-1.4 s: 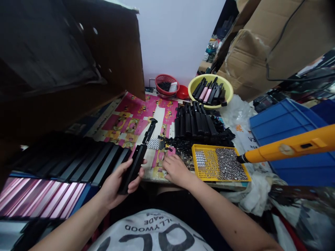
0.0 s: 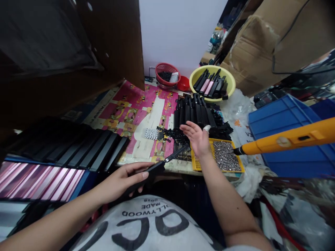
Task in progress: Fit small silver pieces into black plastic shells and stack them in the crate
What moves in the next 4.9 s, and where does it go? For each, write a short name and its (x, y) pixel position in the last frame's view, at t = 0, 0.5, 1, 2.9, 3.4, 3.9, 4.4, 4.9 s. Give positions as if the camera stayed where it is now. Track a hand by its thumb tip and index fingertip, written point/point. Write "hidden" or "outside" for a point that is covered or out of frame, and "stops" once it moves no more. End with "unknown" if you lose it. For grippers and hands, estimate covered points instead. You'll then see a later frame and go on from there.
black plastic shell: (154, 172) (162, 182) (123, 146) (113, 146) hidden hidden hidden hidden
sheet of small silver pieces: hidden hidden hidden (198, 149) (198, 151) (198, 150) (164, 156) (165, 157)
left hand: (149, 175)/(154, 164) (162, 183)/(164, 183) (126, 148)/(122, 138) unknown
right hand: (197, 130)/(179, 129) (175, 149)/(153, 156) (161, 178)/(157, 163) (204, 155)/(199, 146) (202, 154)/(196, 147) (203, 146)/(199, 141) (167, 161)/(162, 157) (207, 112)/(204, 113)

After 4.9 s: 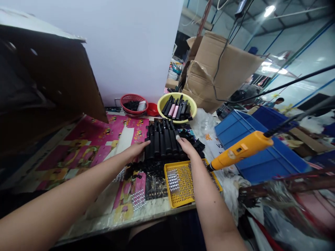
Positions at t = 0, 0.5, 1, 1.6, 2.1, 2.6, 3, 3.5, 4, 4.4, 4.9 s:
bunch of black plastic shells: (163, 139) (158, 138) (140, 137) (137, 143) stops
black plastic shell: hidden hidden hidden (114, 142) (97, 167) (95, 223) (100, 222) (114, 204) (119, 205) (112, 224) (112, 250)
left hand: (153, 141)/(152, 147) (155, 142)/(153, 142) (133, 140)/(134, 140) (119, 143)/(114, 148) (94, 180)/(100, 168) (92, 220)/(103, 227) (93, 224)/(104, 219) (107, 233)/(110, 205) (109, 239)/(114, 207) (99, 245)/(112, 215) (119, 246)/(131, 222)
right hand: (177, 137)/(176, 138) (165, 140)/(166, 134) (143, 139)/(146, 133) (160, 166)/(160, 158) (145, 210)/(138, 200) (134, 196)/(129, 195) (130, 195)/(129, 187) (126, 193)/(135, 183) (129, 194)/(134, 176) (156, 174)/(148, 165) (130, 196)/(108, 196)

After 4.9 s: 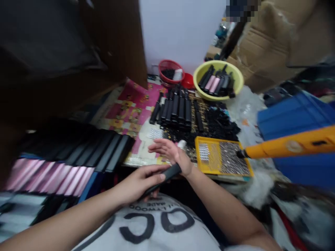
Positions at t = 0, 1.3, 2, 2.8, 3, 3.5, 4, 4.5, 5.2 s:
black plastic shell: (155, 112) (153, 108) (153, 149) (160, 153) (162, 154) (164, 174) (162, 165) (70, 114) hidden
left hand: (168, 177)/(172, 167) (153, 108)/(154, 112) (153, 159)/(153, 151) (158, 166)/(157, 154) (158, 171)/(159, 157) (156, 175)/(162, 165) (160, 167)/(159, 169) (90, 116)/(80, 110) (182, 102)/(173, 104)
right hand: (178, 147)/(159, 143) (176, 158)/(172, 153) (172, 154)/(167, 149) (171, 142)/(177, 136) (171, 146)/(171, 134) (205, 127)/(186, 125) (179, 137)/(168, 139) (177, 148)/(171, 150) (177, 155)/(171, 149)

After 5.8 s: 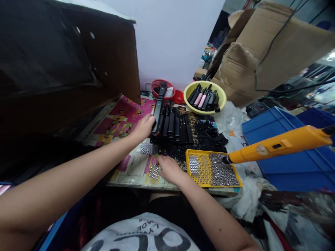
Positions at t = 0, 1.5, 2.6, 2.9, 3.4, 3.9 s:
black plastic shell: (158, 114) (152, 182) (22, 155) hidden hidden hidden
black plastic shell: hidden hidden hidden hidden (157, 123) (140, 169)
left hand: (154, 118)/(159, 124) (146, 195)/(155, 174) (42, 162)/(25, 162) (114, 135)/(110, 130) (156, 122)/(154, 125) (140, 176)/(141, 173)
right hand: (162, 168)/(157, 163) (189, 139)/(173, 142) (168, 158)/(162, 161) (158, 164)/(155, 166) (164, 173)/(159, 165) (159, 171)/(153, 164)

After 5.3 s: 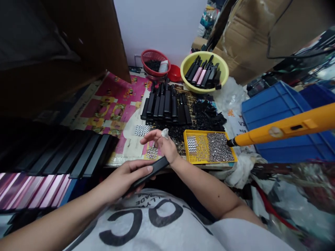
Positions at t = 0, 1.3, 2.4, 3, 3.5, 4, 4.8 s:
black plastic shell: hidden (144, 95) (142, 149) (145, 149) (144, 172) (153, 167) hidden
left hand: (153, 168)/(156, 162) (139, 102)/(142, 106) (140, 163)/(139, 151) (141, 164)/(142, 149) (145, 173)/(149, 164) (153, 168)/(155, 159) (148, 112)/(142, 111)
right hand: (162, 131)/(143, 139) (158, 151)/(149, 145) (153, 136)/(159, 131) (156, 141)/(155, 131) (175, 123)/(152, 128) (164, 127)/(145, 135) (159, 145)/(155, 148)

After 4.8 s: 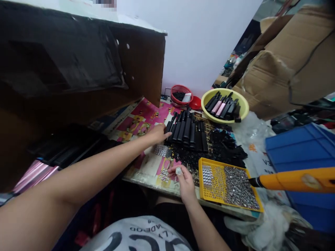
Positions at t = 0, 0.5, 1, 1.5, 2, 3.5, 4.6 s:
black plastic shell: (169, 128) (163, 122) (161, 169) (166, 168) (166, 178) hidden hidden
black plastic shell: hidden hidden hidden hidden hidden (187, 122) (161, 166)
left hand: (172, 134)/(166, 131) (159, 119)/(164, 126) (162, 173)/(155, 179) (163, 184)/(161, 179) (157, 188)/(163, 173) (194, 129)/(188, 127) (159, 180)/(159, 165)
right hand: (178, 167)/(173, 169) (174, 173)/(168, 166) (172, 171)/(170, 163) (176, 160)/(179, 149) (213, 151)/(191, 147) (180, 176)/(176, 174) (171, 156)/(176, 151)

